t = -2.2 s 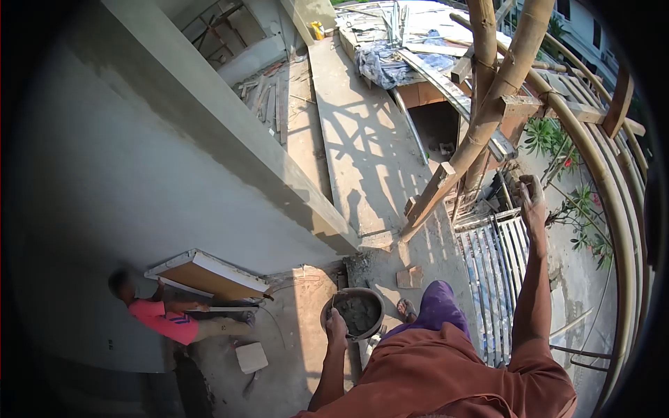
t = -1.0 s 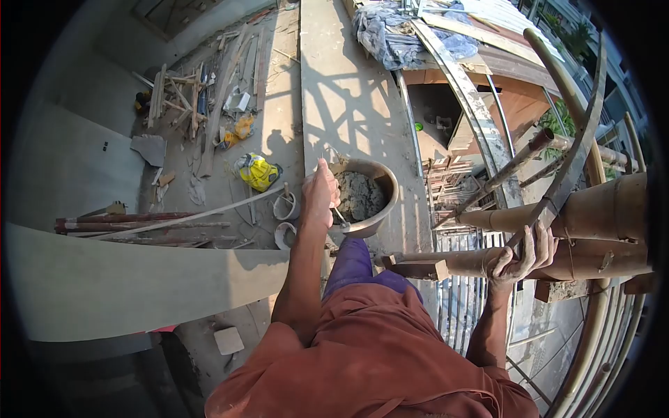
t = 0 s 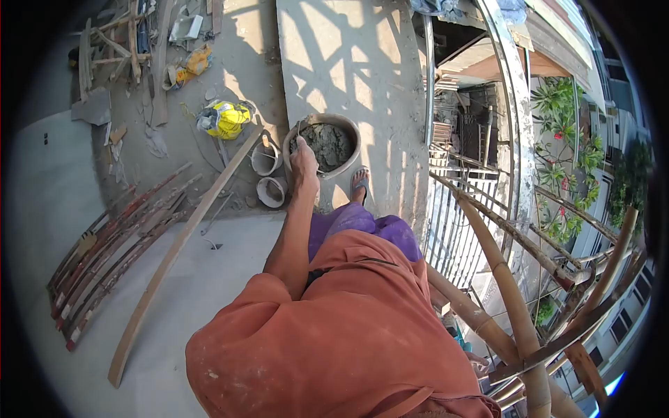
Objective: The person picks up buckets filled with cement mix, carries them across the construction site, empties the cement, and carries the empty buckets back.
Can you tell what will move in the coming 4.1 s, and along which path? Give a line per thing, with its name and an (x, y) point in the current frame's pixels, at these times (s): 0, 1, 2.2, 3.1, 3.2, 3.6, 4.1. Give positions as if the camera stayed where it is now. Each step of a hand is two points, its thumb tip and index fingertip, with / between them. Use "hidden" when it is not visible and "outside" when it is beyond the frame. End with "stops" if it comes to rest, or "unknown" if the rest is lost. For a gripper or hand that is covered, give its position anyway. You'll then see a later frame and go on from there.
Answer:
bucket filled with cement mix: (324, 146) (247, 80) outside hidden hidden hidden hidden
left hand: (298, 139)/(307, 154) (218, 91)/(231, 91) outside unknown
right hand: (461, 286)/(465, 279) outside unknown

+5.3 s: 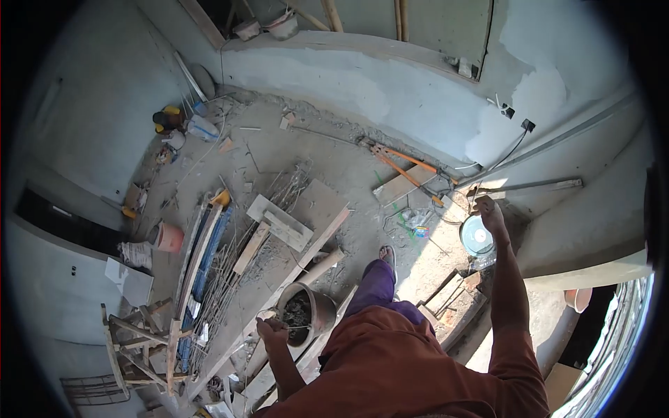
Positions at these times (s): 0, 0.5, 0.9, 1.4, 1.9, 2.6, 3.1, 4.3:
bucket filled with cement mix: (304, 317) (314, 242) (303, 190) (282, 155) (254, 145) (208, 104) (205, 68) (238, 21)
empty cement-stained bucket: (247, 30) (247, 30) (247, 30) (247, 30) (247, 30) (246, 28) (251, 24) (280, 9)
left hand: (254, 320)/(266, 327) (275, 241)/(286, 243) (267, 185)/(277, 185) (249, 153)/(260, 152) (226, 143)/(234, 141) (192, 99)/(195, 98) (191, 60)/(192, 62) (223, 1)/(224, 3)
right hand: (480, 206)/(478, 204) (470, 200)/(471, 202) (404, 135)/(405, 138) (334, 90)/(336, 91) (265, 71)/(265, 73) (248, 19)/(257, 22) (255, 20)/(259, 17) (267, 14)/(269, 15)

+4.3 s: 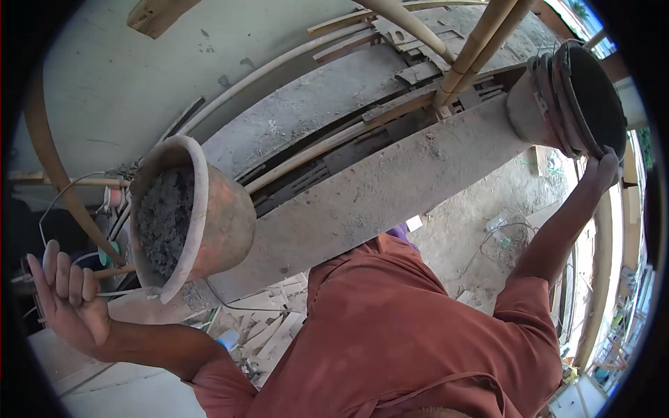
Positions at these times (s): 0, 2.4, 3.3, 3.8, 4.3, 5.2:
bucket filled with cement mix: (188, 219) (288, 103) (288, 103) (288, 103) hidden hidden
empty cement-stained bucket: (589, 101) hidden (544, 272) (433, 328) (471, 315) (533, 256)
stacked empty pinkish buckets: (544, 104) hidden (527, 248) (426, 322) (467, 313) (540, 245)
left hand: (38, 267)/(51, 264) (287, 110)/(286, 112) (309, 180)/(306, 183) (336, 148)/(333, 150) (556, 151)/(550, 147) (634, 160)/(632, 168)
right hand: (608, 146)/(609, 147) (561, 126)/(562, 128) (524, 300)/(528, 291) (426, 337)/(425, 334) (470, 329)/(460, 331) (543, 258)/(537, 259)

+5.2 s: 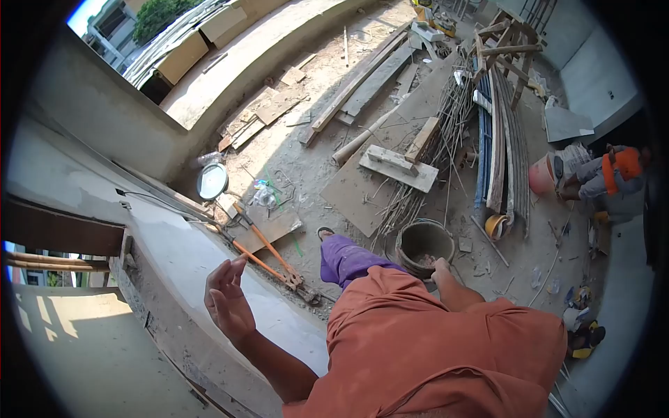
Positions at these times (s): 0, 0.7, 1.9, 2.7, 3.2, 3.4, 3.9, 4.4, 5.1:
empty cement-stained bucket: (425, 247) (365, 153) (336, 91) (387, 28) (389, 21) (390, 18) outside outside outside
stacked empty pinkish buckets: (419, 262) (354, 169) hidden (376, 31) (385, 11) (388, 5) outside outside outside
left hand: (210, 292)/(226, 262) (146, 69)/(153, 52) (271, 6)/(275, 10) outside outside outside outside outside outside
right hand: (438, 260)/(437, 259) (371, 168)/(376, 173) (326, 97)/(334, 99) (382, 28)/(385, 35) unknown

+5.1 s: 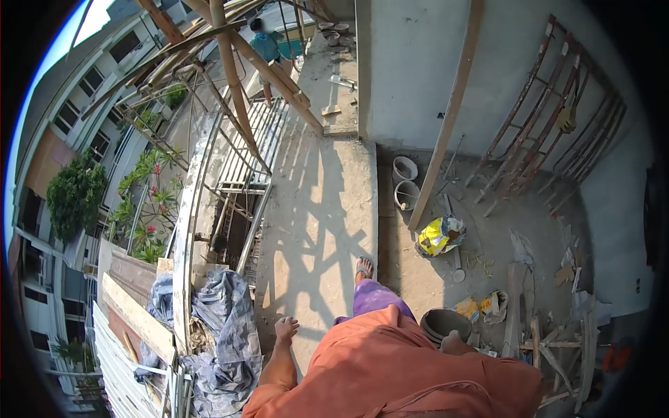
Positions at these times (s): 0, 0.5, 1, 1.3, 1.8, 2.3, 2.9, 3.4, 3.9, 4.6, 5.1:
empty cement-stained bucket: (446, 327) (384, 161) (328, 88) (324, 76) (329, 44) (352, 47) (365, 61) (353, 39) (351, 31) (356, 22) (344, 12)
stacked empty pinkish buckets: (406, 262) (379, 174) (323, 95) (319, 84) (322, 52) (345, 53) (358, 65) (350, 43) (352, 34) (354, 24) (342, 15)
left hand: (290, 318)/(293, 317) (276, 244)/(279, 246) (267, 148)/(269, 152) (272, 121)/(275, 127) (265, 79)/(266, 84) (272, 64)/(264, 75) (268, 79)/(264, 89) (274, 76)/(274, 81) (281, 55)/(279, 58) (294, 19)/(295, 21) outside
right hand: (452, 333)/(447, 337) (396, 172)/(399, 174) (339, 94)/(341, 99) (335, 80)/(336, 86) (334, 48)/(335, 54) (350, 49)/(356, 56) (366, 60)/(369, 65) (356, 38)/(359, 43) (352, 30)/(353, 35) (357, 20)/(359, 24) (347, 11)/(350, 14)

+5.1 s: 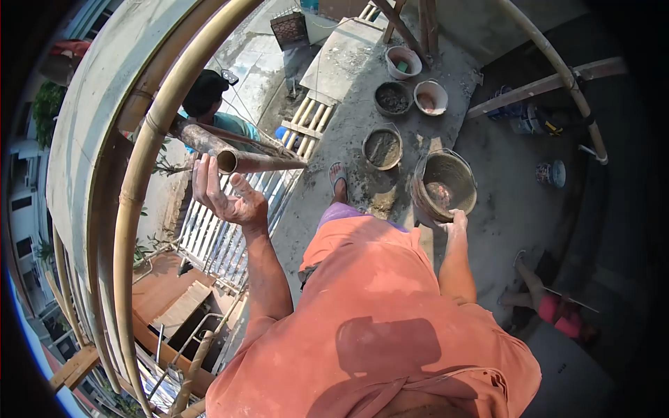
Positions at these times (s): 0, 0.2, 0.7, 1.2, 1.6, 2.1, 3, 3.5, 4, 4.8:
empty cement-stained bucket: (446, 184) (437, 156) (381, 121) (342, 142) (344, 156) (356, 169) (292, 264) (271, 289) stops
stacked empty pinkish buckets: (432, 196) (424, 171) (380, 134) (344, 144) (345, 157) (358, 172) (295, 261) (273, 288) stops
left hand: (234, 173)/(215, 160) (239, 144)/(233, 134) (234, 149)/(222, 151) (229, 154)/(212, 159) (217, 156)/(200, 160) (236, 145)/(220, 148) (351, 278)/(340, 284) (347, 286)/(338, 290) (355, 282)/(347, 283) (397, 182)/(397, 183)
right hand: (451, 210)/(451, 208) (444, 182)/(445, 181) (399, 135)/(401, 135) (365, 134)/(365, 129) (364, 144)/(360, 136) (383, 163)/(379, 147) (299, 254)/(297, 246) (281, 279)/(278, 271) (395, 240)/(393, 219) (449, 194)/(447, 184)

